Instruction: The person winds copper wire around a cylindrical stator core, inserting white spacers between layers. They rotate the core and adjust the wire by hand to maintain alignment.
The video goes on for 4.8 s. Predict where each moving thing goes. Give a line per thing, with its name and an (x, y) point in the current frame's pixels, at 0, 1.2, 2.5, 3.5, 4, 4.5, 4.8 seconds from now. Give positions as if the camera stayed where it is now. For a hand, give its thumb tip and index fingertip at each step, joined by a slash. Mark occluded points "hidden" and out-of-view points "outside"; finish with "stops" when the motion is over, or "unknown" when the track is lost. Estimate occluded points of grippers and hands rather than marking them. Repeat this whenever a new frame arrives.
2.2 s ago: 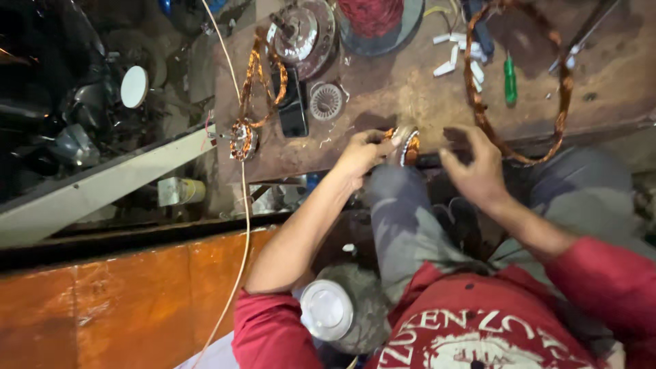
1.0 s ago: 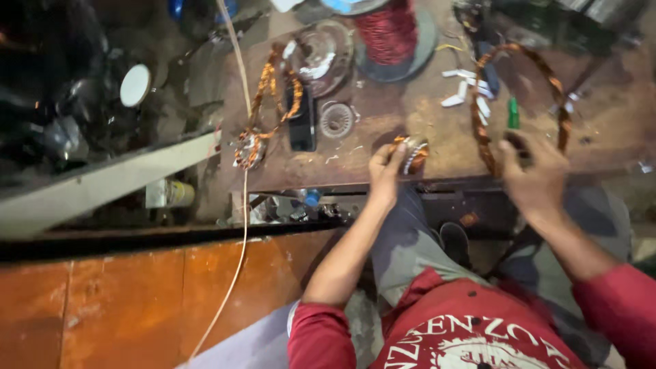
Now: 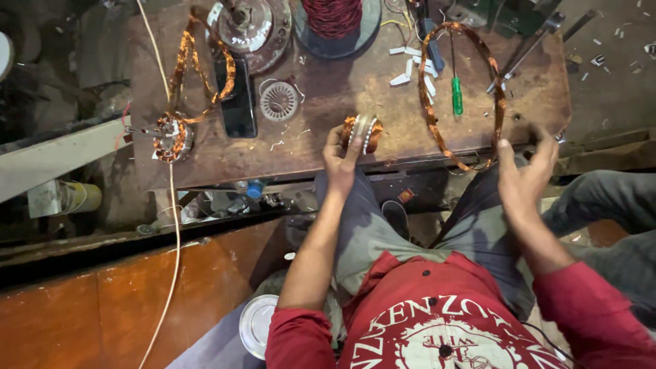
cylindrical stator core with copper windings and white spacers: (362, 134) (384, 135) stops
large loop of copper wire: (461, 97) (474, 102) (458, 166) (612, 188) (585, 159) (633, 228) (607, 227)
left hand: (359, 138)/(354, 124) (328, 147)/(331, 135) (472, 110)/(482, 111) (578, 179)/(562, 138) (591, 218)/(601, 226) (564, 297)/(546, 287) (554, 276)/(545, 275)
right hand: (507, 145)/(532, 127) (504, 165)/(509, 158) (530, 189)/(515, 179) (580, 273)/(552, 266) (634, 263)/(569, 235) outside outside/(633, 160)

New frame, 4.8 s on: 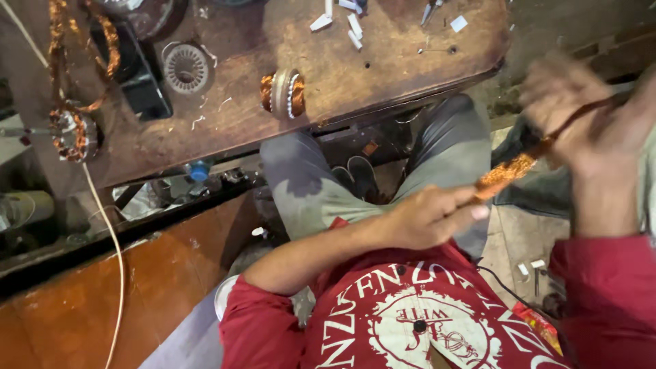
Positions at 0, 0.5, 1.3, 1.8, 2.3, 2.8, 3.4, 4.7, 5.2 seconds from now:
large loop of copper wire: (533, 154) (518, 177) (571, 170) (528, 150) (469, 194) (448, 194) (433, 175) (452, 161) (422, 166)
left hand: (482, 217)/(476, 216) (478, 215)/(468, 217) (503, 270)/(519, 239) (572, 193)/(554, 164) (462, 179)/(474, 178) (382, 185)/(411, 188) (371, 148)/(372, 166) (361, 154)/(374, 176) (352, 155)/(368, 174)
right hand: outside/(561, 71) (518, 200)/(536, 150) (627, 156)/(627, 135) (550, 196)/(546, 181) (470, 249)/(456, 232) (471, 241)/(438, 226) (487, 219)/(468, 204) (554, 125)/(477, 114) (503, 151)/(473, 164)

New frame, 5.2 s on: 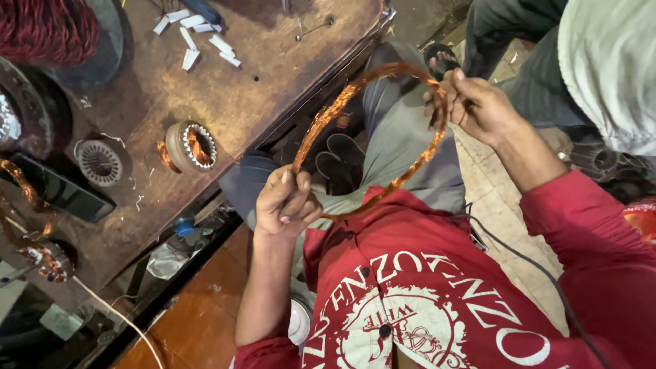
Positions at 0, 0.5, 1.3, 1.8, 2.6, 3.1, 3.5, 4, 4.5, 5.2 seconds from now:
large loop of copper wire: (371, 138) (355, 127) (362, 122) (356, 137) (304, 201) (286, 194) (282, 198) (284, 201) (309, 164) (314, 158)
left hand: (284, 171)/(304, 185) (266, 170)/(289, 180) (292, 161)/(313, 166) (276, 179)/(299, 188) (282, 188)/(295, 207) (256, 194)/(249, 180) (260, 197)/(255, 185) (225, 196)/(215, 186) (233, 165)/(223, 161) (223, 169)/(188, 167)
right hand: (463, 74)/(439, 99) (496, 74)/(483, 86) (407, 178)/(393, 131) (424, 163)/(399, 156) (299, 187)/(266, 190) (295, 192)/(258, 187) (298, 234)/(271, 211) (293, 203)/(273, 183) (295, 159)/(282, 124) (298, 147)/(284, 114)

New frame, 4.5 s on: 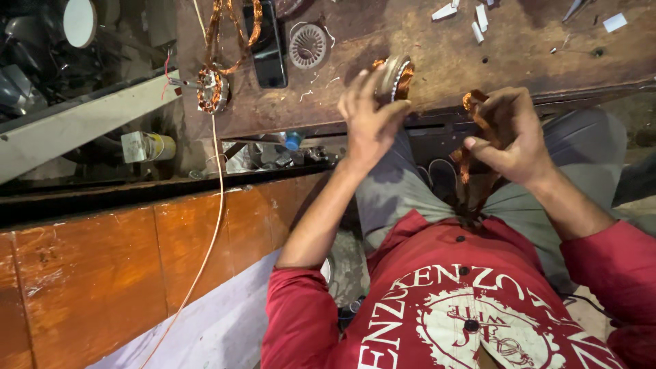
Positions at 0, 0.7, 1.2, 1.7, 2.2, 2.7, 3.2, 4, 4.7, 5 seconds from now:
cylindrical stator core with copper windings and white spacers: (393, 80) (393, 77) (391, 78) (390, 68) (398, 64) (395, 63) (393, 71) (400, 81) (392, 86) (390, 89)
large loop of copper wire: (480, 154) (486, 153) (504, 140) (500, 139) (493, 146) (492, 139) (484, 133) (439, 103) (431, 107) (430, 113)
left hand: (403, 111)/(406, 101) (389, 109)/(371, 86) (393, 76)/(358, 51) (391, 85)/(370, 45) (427, 96)/(435, 70) (412, 117)/(425, 96) (383, 70)/(356, 41) (398, 55)/(391, 47) (372, 54)/(379, 80) (383, 78)/(386, 80)
right hand: (469, 141)/(491, 106) (480, 134)/(498, 100) (499, 115)/(502, 73) (491, 92)/(486, 67) (483, 93)/(480, 71) (473, 90)/(490, 62) (460, 99)/(476, 66) (437, 119)/(453, 83) (429, 126)/(442, 87) (430, 128)/(441, 86)

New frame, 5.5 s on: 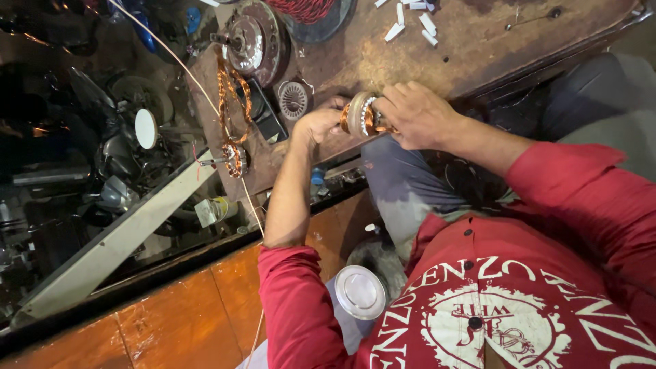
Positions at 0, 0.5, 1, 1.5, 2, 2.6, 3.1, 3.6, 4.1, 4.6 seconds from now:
cylindrical stator core with copper windings and white spacers: (361, 115) (360, 102) (364, 102) (360, 101) (360, 104) (362, 106) (363, 109) (363, 96) (358, 93) (356, 91)
large loop of copper wire: (384, 125) (430, 107) (436, 128) (430, 107) (428, 133) (422, 139) (421, 145) (420, 141) (418, 136) (419, 133)
left hand: (356, 118)/(358, 118) (357, 108)/(359, 108) (354, 109)/(360, 99) (351, 110)/(356, 98) (350, 108)/(354, 101) (350, 110)/(355, 104) (341, 107)/(344, 98) (355, 99)/(358, 91) (336, 91)/(347, 81) (329, 91)/(340, 82)
right hand: (392, 129)/(382, 107) (393, 125)/(382, 111) (402, 113)/(393, 102) (429, 107)/(417, 99) (418, 99)/(414, 85) (391, 100)/(384, 77) (387, 103)/(382, 88) (381, 98)/(379, 85) (393, 95)/(392, 85) (413, 94)/(412, 84)

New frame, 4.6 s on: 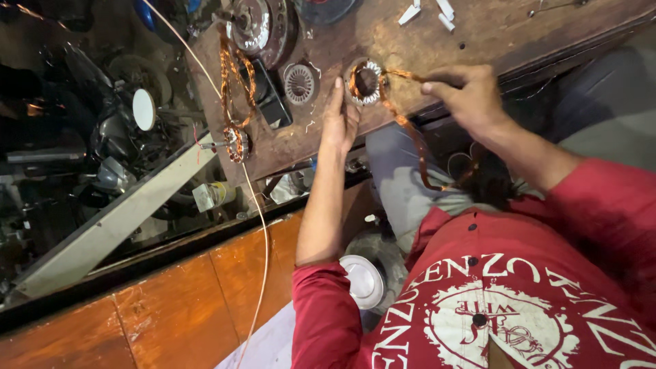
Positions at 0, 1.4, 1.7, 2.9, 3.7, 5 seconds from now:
cylindrical stator core with copper windings and white spacers: (365, 82) (342, 98) (342, 98) hidden (344, 99) (355, 82)
large loop of copper wire: (430, 128) (397, 160) (382, 165) (455, 85) (463, 86) (477, 86)
left hand: (337, 81)/(349, 71) (346, 149)/(361, 165) (353, 160)/(367, 177) (366, 77)/(376, 93) (349, 99)/(351, 71) (342, 87)/(334, 78)
right hand: (427, 87)/(426, 77) (393, 141)/(386, 124) (398, 200)/(375, 154) (396, 153)/(394, 107) (391, 100)/(389, 93) (393, 106)/(393, 97)

